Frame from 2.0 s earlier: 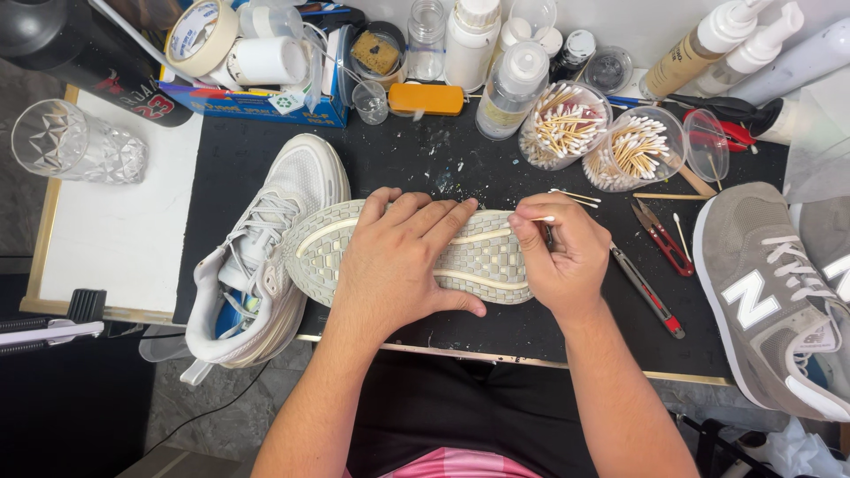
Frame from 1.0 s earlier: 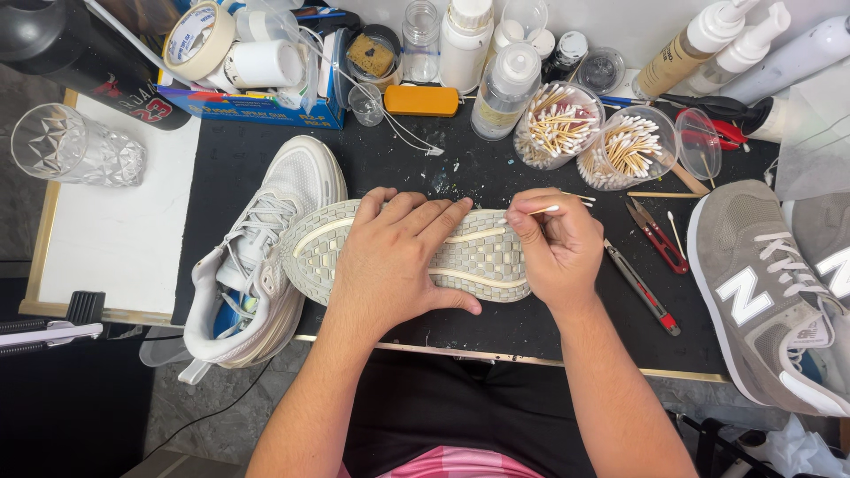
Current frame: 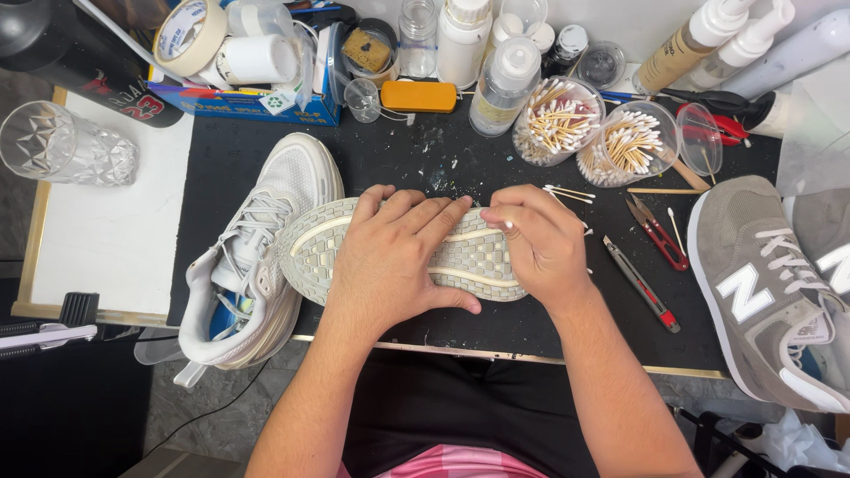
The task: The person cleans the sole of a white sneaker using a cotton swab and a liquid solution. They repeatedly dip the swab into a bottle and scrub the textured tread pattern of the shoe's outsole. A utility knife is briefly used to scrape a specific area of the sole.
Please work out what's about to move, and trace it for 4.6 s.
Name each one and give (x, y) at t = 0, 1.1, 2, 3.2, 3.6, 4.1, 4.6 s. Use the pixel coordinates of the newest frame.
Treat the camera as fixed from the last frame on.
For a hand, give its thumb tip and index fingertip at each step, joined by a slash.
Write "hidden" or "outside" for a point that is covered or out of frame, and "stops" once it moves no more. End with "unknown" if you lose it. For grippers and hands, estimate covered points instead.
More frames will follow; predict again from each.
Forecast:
wooden cotton swab: (505, 223) (518, 214) (579, 69) (507, 204) (511, 205) (510, 201) (505, 206)
left hand: (479, 318)/(463, 195) (479, 321)/(456, 195) (474, 312)/(441, 201) (477, 312)/(446, 204) stops
right hand: (503, 217)/(491, 213) (497, 214)/(499, 211) (558, 71)/(560, 63) (487, 213)/(489, 203) (489, 212)/(493, 203) (492, 208)/(494, 198) (490, 215)/(492, 205)

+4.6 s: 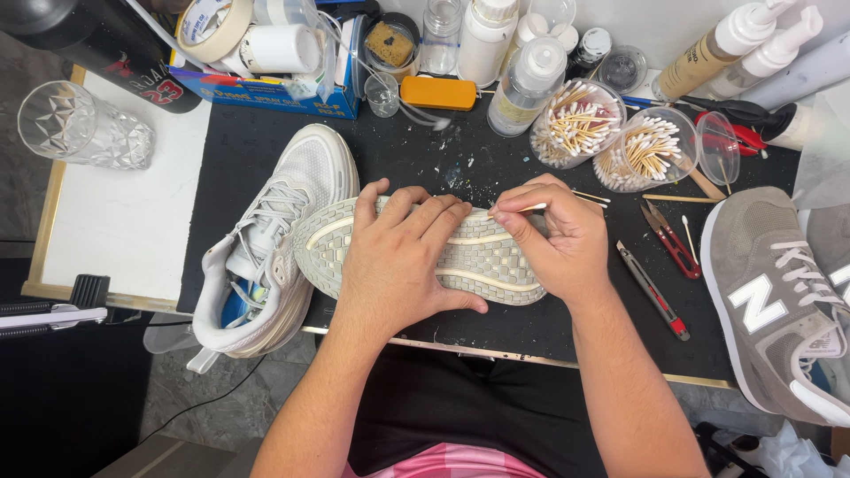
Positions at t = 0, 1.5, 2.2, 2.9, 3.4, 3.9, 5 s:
wooden cotton swab: (519, 210) (530, 220) (515, 218) (511, 232) (511, 225) (537, 207) (522, 232)
right hand: (503, 218)/(506, 208) (505, 220)/(513, 216) (494, 222)/(498, 212) (498, 231)/(493, 221) (489, 222)/(493, 219) (507, 217)/(533, 197) (502, 232)/(523, 227)

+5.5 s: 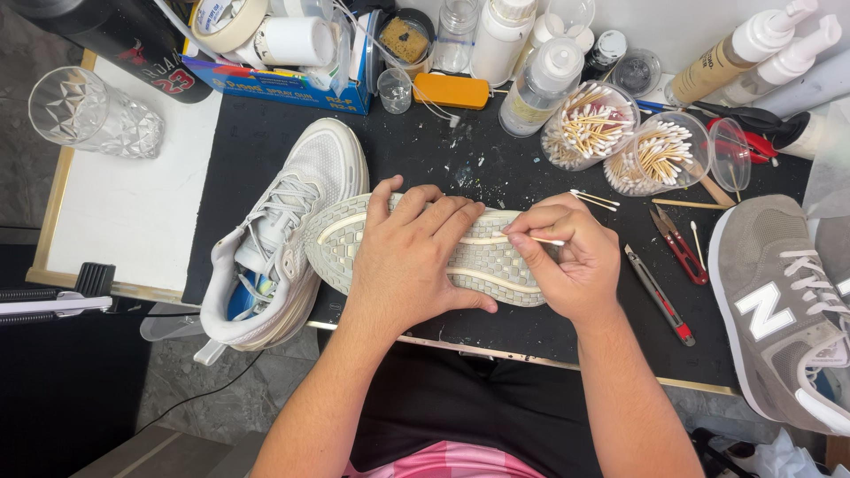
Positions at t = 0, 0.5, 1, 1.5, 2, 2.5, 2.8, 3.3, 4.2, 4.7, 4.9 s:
wooden cotton swab: (537, 239) (537, 243) (613, 148) (615, 65) (542, 240) (540, 244) (540, 246) (539, 246) (534, 248) (641, 164) (649, 105)
right hand: (511, 235)/(538, 241) (510, 234)/(534, 244) (598, 145)/(620, 147) (602, 62)/(623, 64) (522, 241)/(535, 237) (516, 241)/(532, 242) (513, 240)/(530, 241) (511, 241)/(530, 244) (510, 241)/(530, 247) (620, 166)/(672, 156) (640, 106)/(683, 95)

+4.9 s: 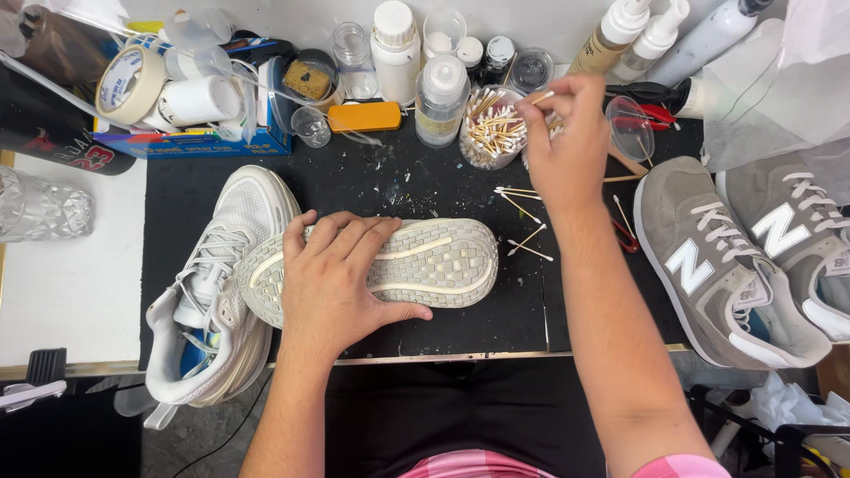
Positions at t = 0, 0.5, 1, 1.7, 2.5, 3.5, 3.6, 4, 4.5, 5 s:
wooden cotton swab: (534, 101) (523, 121) hidden hidden hidden hidden hidden hidden hidden hidden
wooden cotton swab: (530, 250) (530, 250) (530, 250) (529, 259) (483, 72) (455, 238) (455, 239) (457, 239) (456, 240) (460, 224)
right hand: (528, 104)/(560, 87) (520, 127)/(530, 120) (514, 154)/(518, 144) (531, 266)/(537, 262) (476, 78)/(482, 74) (440, 238)/(452, 237) (439, 236)/(452, 238) (443, 237)/(457, 238) (438, 236)/(451, 239) (451, 224)/(464, 222)

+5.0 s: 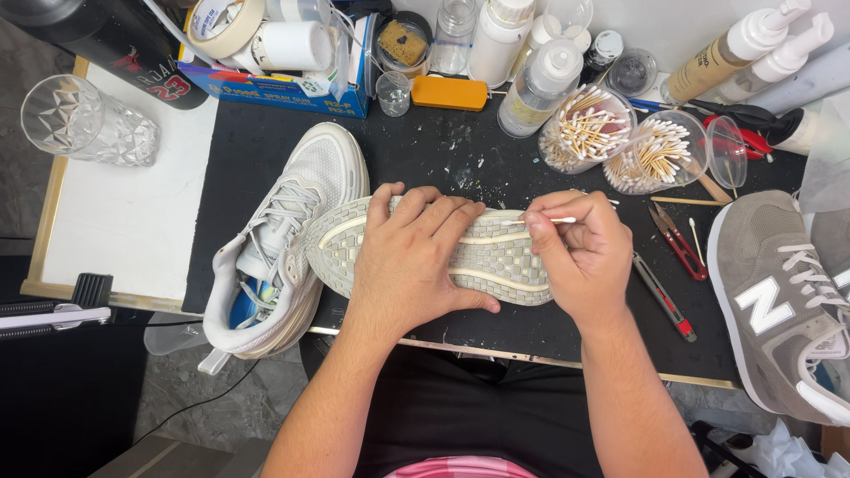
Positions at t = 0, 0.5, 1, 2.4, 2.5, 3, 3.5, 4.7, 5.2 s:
wooden cotton swab: (539, 222) (553, 205) (614, 60) (525, 224) (518, 229) (510, 227) (516, 227) (506, 230) (505, 230)
right hand: (536, 220)/(550, 220) (552, 203)/(569, 206) (610, 55)/(628, 67) (511, 221)/(529, 222) (498, 231)/(514, 227) (501, 226)/(504, 219) (496, 225)/(512, 222) (490, 223)/(503, 222) (497, 220)/(505, 221)

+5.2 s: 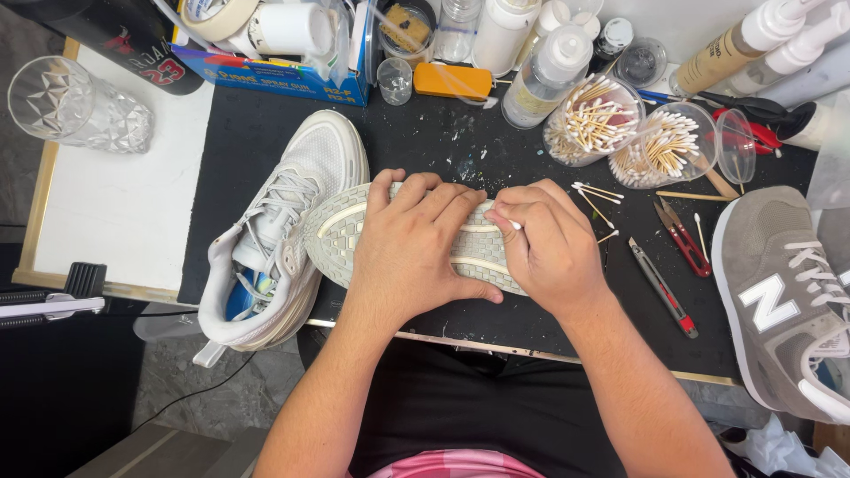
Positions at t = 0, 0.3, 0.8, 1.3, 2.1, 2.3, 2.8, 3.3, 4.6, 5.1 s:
white sneaker with grey treaded sole: (433, 240) (435, 241) (435, 242) (434, 242) (436, 244) (436, 245) (434, 244) (442, 246) (440, 253) (444, 257)
wooden cotton swab: (507, 220) (505, 215) (518, 218) (533, 215) (529, 224) (533, 220) (530, 222) (546, 214) (550, 220) (596, 185)
left hand: (497, 306)/(478, 194) (499, 307)/(477, 195) (501, 307)/(479, 194) (499, 308)/(478, 195) (500, 309)/(479, 197) (502, 309)/(478, 197) (501, 307)/(479, 196) (563, 383)/(541, 257) (392, 318)/(371, 289) (479, 255)/(468, 209)
right hand: (498, 210)/(506, 212) (491, 210)/(502, 208) (500, 212)/(513, 209) (513, 215)/(518, 215) (506, 221)/(521, 227) (507, 215)/(526, 222) (504, 219)/(521, 222) (525, 214)/(542, 211) (555, 216)/(545, 216) (598, 184)/(596, 179)

